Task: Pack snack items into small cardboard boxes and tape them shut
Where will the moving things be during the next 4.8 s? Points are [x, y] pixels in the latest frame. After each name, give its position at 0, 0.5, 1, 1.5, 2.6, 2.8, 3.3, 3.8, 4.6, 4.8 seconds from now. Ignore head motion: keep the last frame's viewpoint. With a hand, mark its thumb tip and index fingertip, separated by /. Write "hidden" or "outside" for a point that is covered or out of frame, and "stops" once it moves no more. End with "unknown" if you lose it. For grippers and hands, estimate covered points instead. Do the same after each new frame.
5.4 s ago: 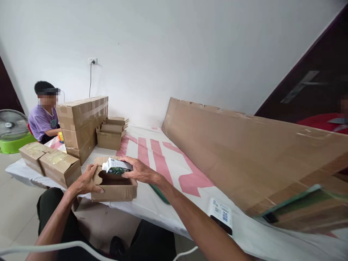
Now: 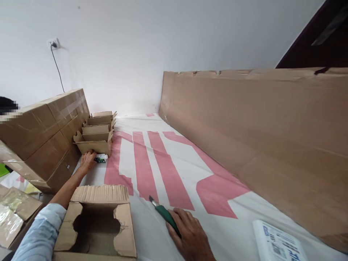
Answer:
small brown cardboard box: [98, 226] [98, 226] [93, 196] [91, 172] [93, 155] [93, 154] [93, 151] [94, 154] [87, 157] [87, 157]
green and white drink carton: [99, 159] [87, 178] hidden hidden hidden hidden hidden hidden hidden hidden
small cardboard box with shiny tape: [15, 216] [15, 216] [15, 216] [15, 216] [15, 216] [15, 216] [15, 216] [15, 216] [22, 227] [23, 223]
left hand: [95, 162]/[98, 156] outside/[106, 256] [87, 208]/[93, 203] [91, 186]/[92, 173] [95, 164]/[95, 154] [95, 164]/[95, 153] [95, 159]/[95, 149] [96, 164]/[95, 149] [17, 253]/[44, 198] [22, 244]/[47, 194]
right hand: [170, 220]/[166, 212] [168, 223]/[168, 219] [166, 222]/[167, 222] [170, 229]/[171, 228] [170, 226]/[169, 222] [169, 224]/[168, 222] [170, 223]/[168, 220] [169, 225]/[168, 222] [165, 218]/[165, 217] [164, 215]/[164, 214]

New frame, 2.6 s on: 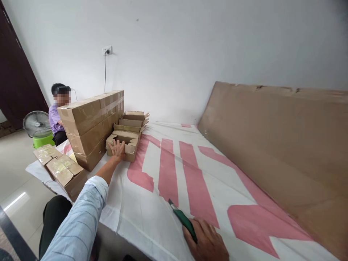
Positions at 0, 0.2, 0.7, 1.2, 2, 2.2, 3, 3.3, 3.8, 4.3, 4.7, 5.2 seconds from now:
green utility knife: [183, 220] [183, 220] [183, 220] [183, 220] [183, 220] [183, 220] [183, 220] [180, 214] [164, 208] [154, 204] [156, 208] [158, 211]
small cardboard box with shiny tape: [67, 175] [67, 175] [67, 175] [67, 175] [68, 177] [69, 175] [113, 197] [112, 198] [113, 200] [120, 202] [121, 205] [120, 206]
left hand: [122, 153]/[125, 144] [123, 152]/[125, 143] [123, 149]/[125, 140] [124, 153]/[125, 140] [65, 191]/[83, 164] [68, 187]/[86, 162] [101, 176]/[100, 166] [89, 184]/[94, 179] [91, 185]/[95, 179] [97, 192]/[101, 183] [100, 194]/[103, 187] [100, 198]/[105, 191]
right hand: [187, 225]/[186, 223] [186, 223]/[185, 222] [187, 222]/[185, 220] [186, 225]/[185, 223] [183, 218]/[182, 218] [182, 216]/[182, 215] [183, 216]/[183, 217] [183, 217]/[183, 217] [164, 210]/[165, 209] [152, 204]/[150, 201] [153, 206]/[151, 203] [156, 209]/[155, 204]

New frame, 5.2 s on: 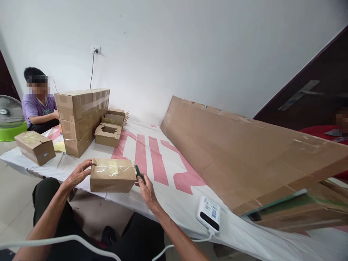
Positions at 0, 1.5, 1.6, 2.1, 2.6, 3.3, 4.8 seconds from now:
green utility knife: [139, 173] [109, 167] [108, 167] [109, 164] [137, 163] [154, 166] [157, 187]
left hand: [97, 170]/[99, 167] [93, 177]/[97, 169] [93, 177]/[97, 169] [92, 175]/[96, 168] [95, 173]/[98, 167] [99, 174]/[100, 165] [103, 173]/[100, 155]
right hand: [137, 174]/[135, 174] [113, 167]/[110, 169] [112, 166]/[110, 169] [115, 163]/[118, 167] [137, 161]/[139, 165] [155, 168]/[152, 169] [120, 176]/[127, 159]

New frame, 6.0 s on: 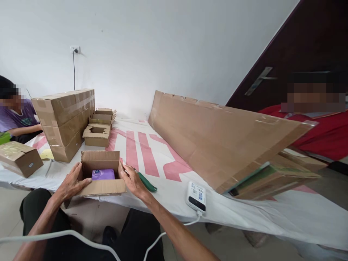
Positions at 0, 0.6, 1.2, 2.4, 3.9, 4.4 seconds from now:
purple soft packet: [103, 175] [103, 175] [103, 175] [100, 176] [102, 167] [107, 156]
left hand: [90, 178]/[85, 165] [94, 177]/[88, 161] [95, 182]/[90, 159] [97, 187]/[89, 170] [96, 182]/[87, 185] [96, 168]/[94, 149]
right hand: [121, 171]/[117, 167] [121, 171]/[119, 161] [117, 169]/[114, 161] [104, 176]/[108, 174] [105, 162]/[110, 154] [117, 155]/[118, 151]

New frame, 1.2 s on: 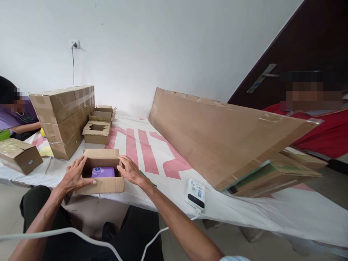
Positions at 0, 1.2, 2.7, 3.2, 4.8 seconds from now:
purple soft packet: [103, 172] [100, 173] [102, 164] [106, 153] [104, 151]
left hand: [95, 179]/[89, 156] [96, 184]/[89, 167] [95, 179]/[86, 182] [95, 165]/[94, 146] [98, 159]/[100, 148]
right hand: [117, 167]/[114, 159] [103, 173]/[107, 172] [105, 160]/[110, 151] [117, 152]/[118, 149] unknown

